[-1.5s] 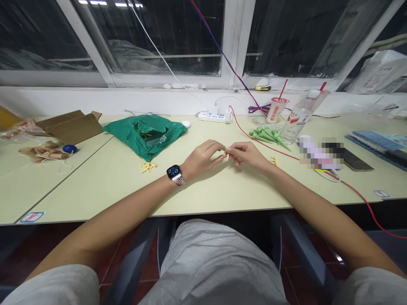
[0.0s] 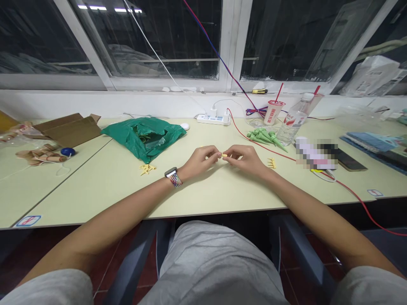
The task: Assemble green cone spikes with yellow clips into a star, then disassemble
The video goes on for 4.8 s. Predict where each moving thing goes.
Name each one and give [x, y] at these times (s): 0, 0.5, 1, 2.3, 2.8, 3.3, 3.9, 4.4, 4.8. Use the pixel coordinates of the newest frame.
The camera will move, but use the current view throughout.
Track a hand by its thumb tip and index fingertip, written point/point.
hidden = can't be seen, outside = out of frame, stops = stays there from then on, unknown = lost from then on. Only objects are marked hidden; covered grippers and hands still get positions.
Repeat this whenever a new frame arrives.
small yellow plastic clip: [222, 156] [220, 155] [217, 147] [163, 141] [148, 164] hidden hidden hidden hidden
small yellow plastic peg: [225, 156] [225, 156] [239, 162] [277, 163] [277, 164] [276, 163] hidden hidden hidden
left hand: [222, 154]/[218, 161] [222, 153]/[216, 161] [216, 146]/[212, 153] [164, 142]/[161, 146] [145, 162]/[146, 165] [184, 158]/[187, 157] [198, 151]/[199, 151] [217, 157]/[218, 150] [216, 157]/[215, 153]
right hand: [223, 159]/[224, 159] [223, 159]/[224, 159] [237, 165]/[238, 166] [279, 165]/[278, 162] [279, 165]/[278, 161] [282, 145]/[280, 150] [226, 148]/[225, 154] [216, 158]/[216, 159] [215, 156]/[216, 159]

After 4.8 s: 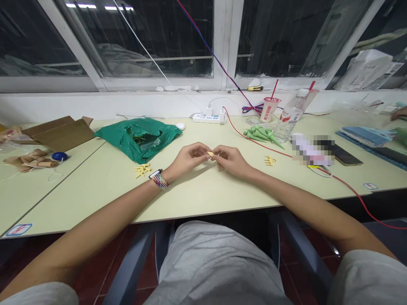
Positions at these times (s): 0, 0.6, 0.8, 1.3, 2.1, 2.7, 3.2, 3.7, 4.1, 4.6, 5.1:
small yellow plastic clip: [210, 153] [210, 156] [210, 159] [211, 162] [211, 164] [211, 158] [210, 158] [210, 159] [209, 156] [201, 152] [185, 149]
small yellow plastic peg: [212, 155] [213, 157] [213, 159] [214, 162] [213, 164] [214, 158] [215, 158] [214, 159] [225, 156] [279, 165] [276, 162]
left hand: [212, 156]/[212, 153] [212, 159]/[214, 155] [212, 163]/[213, 157] [211, 166]/[213, 163] [211, 162]/[206, 169] [211, 160]/[210, 164] [210, 160]/[208, 161] [210, 160]/[208, 164] [206, 157]/[206, 159] [200, 153]/[200, 157] [181, 150]/[185, 151]
right hand: [211, 156]/[212, 158] [213, 156]/[216, 162] [212, 156]/[215, 163] [212, 162]/[216, 168] [212, 168]/[214, 167] [214, 161]/[215, 162] [214, 161]/[215, 162] [214, 162]/[214, 163] [226, 159]/[226, 159] [279, 167]/[286, 171] [275, 165]/[280, 167]

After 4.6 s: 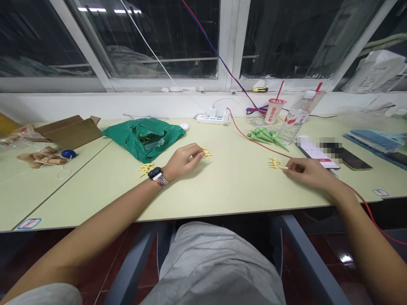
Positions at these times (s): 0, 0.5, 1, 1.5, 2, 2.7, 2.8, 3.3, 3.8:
small yellow plastic clip: [204, 152] [188, 149] [156, 157] [156, 165] hidden hidden hidden hidden hidden
left hand: [204, 154]/[203, 158] [185, 150]/[189, 151] [153, 156]/[158, 158] [154, 159]/[159, 163] [202, 159]/[200, 156] [219, 161]/[222, 159] [219, 161]/[224, 158] [220, 163]/[222, 160] [221, 165]/[221, 166]
right hand: [283, 170]/[290, 174] [280, 168]/[285, 169] [281, 165]/[283, 164] [278, 155]/[278, 156] [240, 141]/[240, 144] [216, 160]/[220, 165] [216, 160]/[221, 165] [219, 157]/[222, 165] [219, 161]/[225, 168]

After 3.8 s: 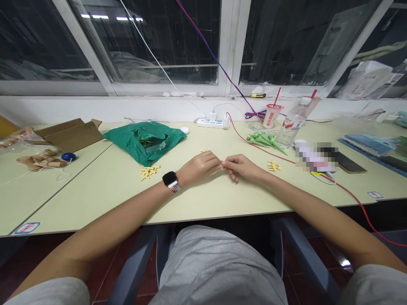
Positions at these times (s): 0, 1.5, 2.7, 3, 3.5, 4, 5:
small yellow plastic clip: [221, 163] [221, 163] [209, 157] [180, 158] [170, 159] [168, 161] [164, 164]
small yellow plastic peg: [223, 164] [225, 164] [251, 155] [284, 173] [281, 171] [276, 168] hidden
left hand: [222, 168]/[222, 169] [220, 159]/[213, 172] [211, 154]/[208, 155] [182, 157]/[180, 158] [168, 162]/[171, 160] [175, 162]/[174, 165] [207, 160]/[210, 158]
right hand: [220, 164]/[225, 170] [224, 168]/[224, 167] [251, 158]/[251, 158] [282, 173]/[285, 175] [282, 174]/[285, 173] [279, 169]/[279, 171] [213, 160]/[214, 160]

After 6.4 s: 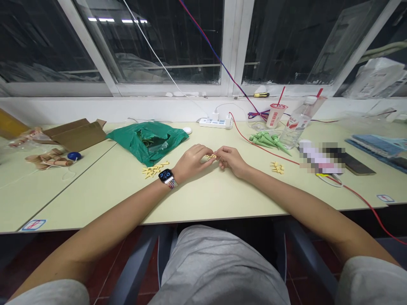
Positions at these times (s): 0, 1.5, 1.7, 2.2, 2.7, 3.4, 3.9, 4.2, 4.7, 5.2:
small yellow plastic clip: [212, 157] [212, 159] [212, 156] [211, 156] [211, 155] [211, 155] [209, 155] [203, 149] [175, 160] [173, 163]
small yellow plastic peg: [215, 157] [217, 159] [216, 156] [215, 157] [215, 157] [214, 156] [213, 156] [226, 151] [283, 159] [282, 161]
left hand: [215, 158]/[213, 158] [212, 154]/[211, 156] [213, 153]/[210, 162] [210, 149]/[205, 166] [211, 151]/[207, 161] [212, 151]/[207, 159] [216, 157]/[211, 157] [207, 150]/[203, 151] [177, 159]/[175, 162] [175, 162]/[174, 165]
right hand: [213, 153]/[217, 156] [215, 159]/[212, 160] [216, 156]/[213, 157] [215, 157]/[214, 158] [216, 157]/[214, 158] [215, 158]/[213, 158] [215, 158]/[214, 158] [229, 153]/[227, 153] [283, 161]/[282, 160] [286, 163]/[280, 163]

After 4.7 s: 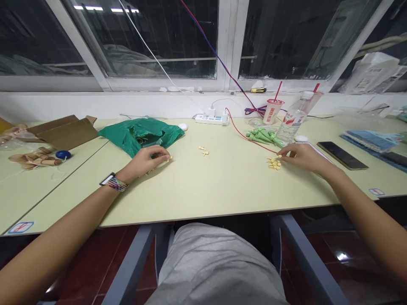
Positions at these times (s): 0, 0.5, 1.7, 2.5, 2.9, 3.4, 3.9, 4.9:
left hand: [172, 157]/[170, 160] [170, 160]/[170, 163] [196, 147]/[197, 145] [204, 159]/[210, 156] [207, 160]/[212, 158] [207, 155]/[205, 164] [208, 159]/[205, 156] [206, 156]/[205, 156]
right hand: [279, 157]/[278, 157] [282, 159]/[276, 159] [210, 155]/[208, 156] [206, 161]/[209, 162] [211, 161]/[208, 165] [211, 154]/[209, 157] [210, 155]/[209, 157] [208, 156]/[206, 156]

